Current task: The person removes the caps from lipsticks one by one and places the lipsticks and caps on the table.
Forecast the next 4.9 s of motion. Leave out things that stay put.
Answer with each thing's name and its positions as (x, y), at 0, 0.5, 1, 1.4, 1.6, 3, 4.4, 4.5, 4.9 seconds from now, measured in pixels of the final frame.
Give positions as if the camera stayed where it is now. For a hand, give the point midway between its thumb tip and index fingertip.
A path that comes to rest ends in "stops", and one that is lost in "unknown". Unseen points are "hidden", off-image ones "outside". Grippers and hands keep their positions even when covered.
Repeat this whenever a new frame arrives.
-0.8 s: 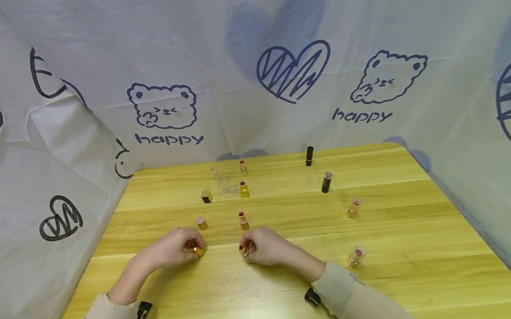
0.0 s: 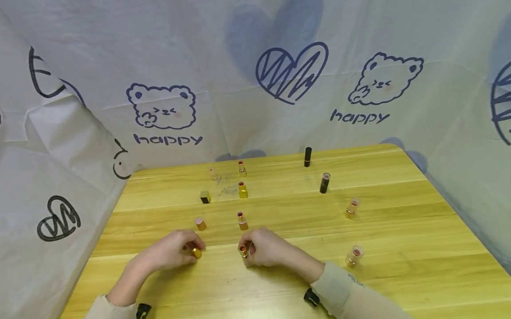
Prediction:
shiny pale gold lipstick: (353, 258) (353, 258) (353, 258) (353, 258) (353, 258) (353, 258) (345, 230) stops
clear lipstick cap: (357, 252) (357, 252) (357, 252) (357, 252) (357, 252) (357, 252) (341, 222) (340, 221) (338, 218)
left hand: (202, 251) (213, 234) (235, 205) (267, 198) (285, 199) (355, 246) (338, 216) (338, 214) (334, 211)
right hand: (243, 254) (242, 239) (263, 221) (307, 208) (325, 206) (359, 219) (338, 227) stops

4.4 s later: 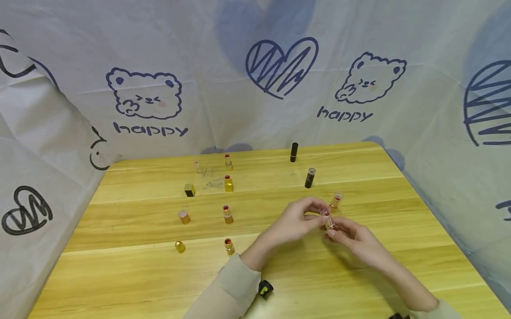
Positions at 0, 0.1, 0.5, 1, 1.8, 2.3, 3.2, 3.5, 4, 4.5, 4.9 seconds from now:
shiny pale gold lipstick: (329, 224) (328, 224) (327, 221) (326, 220) (330, 212) (341, 207) (345, 227) (343, 230) stops
clear lipstick cap: (326, 216) (325, 215) (323, 213) (321, 212) (311, 199) (310, 206) (309, 228) (308, 233) (307, 236) stops
left hand: (323, 211) (322, 209) (319, 206) (318, 203) (304, 189) (305, 197) (306, 224) (306, 230) (305, 233) (311, 221) (312, 198)
right hand: (322, 222) (321, 223) (320, 223) (319, 221) (324, 215) (333, 207) (332, 226) (331, 231) (331, 232) (334, 213) (337, 192)

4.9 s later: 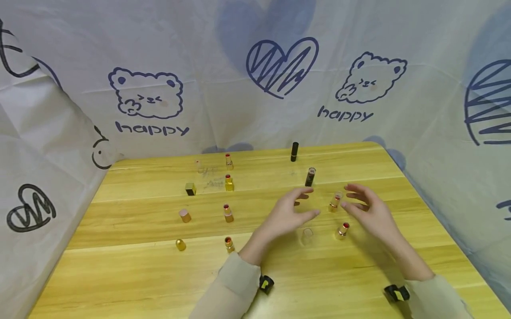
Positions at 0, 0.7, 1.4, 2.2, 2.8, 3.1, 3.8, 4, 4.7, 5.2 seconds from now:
rose gold lipstick: (335, 205) (334, 204) (326, 201) (318, 188) (315, 190) (315, 190) (312, 189) (307, 191) (304, 206) (305, 207)
translucent pink lipstick cap: (338, 198) (338, 195) (331, 193) (324, 184) (323, 184) (323, 184) (331, 184) (334, 187) (332, 205) (335, 206)
left hand: (312, 197) (308, 187) (308, 185) (311, 188) (310, 191) (309, 192) (306, 192) (303, 195) (302, 205) (302, 207)
right hand: (337, 192) (328, 194) (324, 187) (316, 179) (315, 179) (317, 176) (326, 177) (327, 185) (325, 202) (325, 204)

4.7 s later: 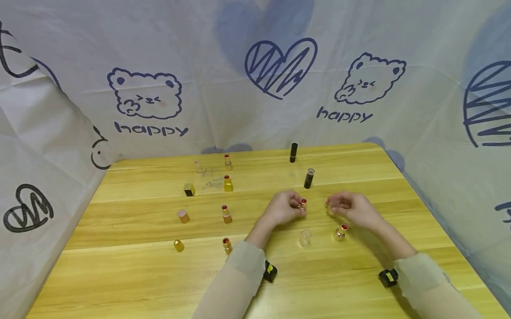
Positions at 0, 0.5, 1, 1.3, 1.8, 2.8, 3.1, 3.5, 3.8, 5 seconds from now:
left hand: (300, 206) (301, 208) (301, 207) (301, 200) (305, 192) (296, 167) (297, 169) (299, 172) (301, 175) (300, 179)
right hand: (324, 203) (324, 205) (324, 204) (325, 190) (320, 175) (302, 172) (302, 170) (304, 165) stops

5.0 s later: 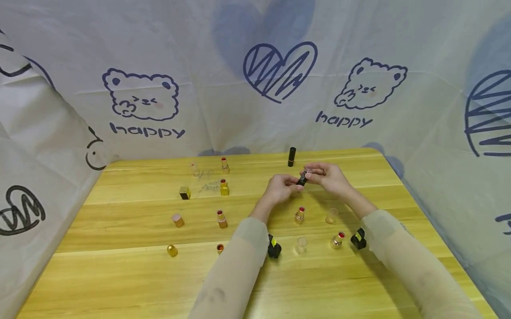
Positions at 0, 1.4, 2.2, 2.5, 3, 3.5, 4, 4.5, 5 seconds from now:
black lipstick with red tip: (302, 182) (299, 190) stops
smoky gray lipstick cap: (307, 173) (324, 193) stops
left hand: (298, 184) (296, 192) (297, 193) (294, 185) (281, 158) (284, 152) (289, 150) (291, 151) (291, 147)
right hand: (301, 170) (318, 189) (319, 191) (317, 184) (314, 167) (309, 162) (309, 164) (304, 159) (298, 155)

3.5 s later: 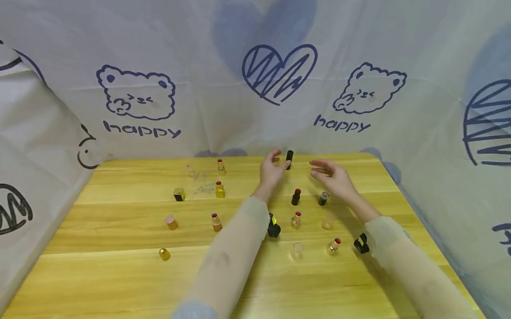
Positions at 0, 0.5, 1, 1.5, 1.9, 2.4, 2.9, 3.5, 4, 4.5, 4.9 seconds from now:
black and gold lipstick: (288, 166) (288, 166) (289, 166) (295, 163) (298, 159) stops
left hand: (282, 155) (287, 153) (289, 154) (289, 150) stops
right hand: (307, 166) (307, 167) (301, 162) (296, 158) (295, 159) (295, 161) stops

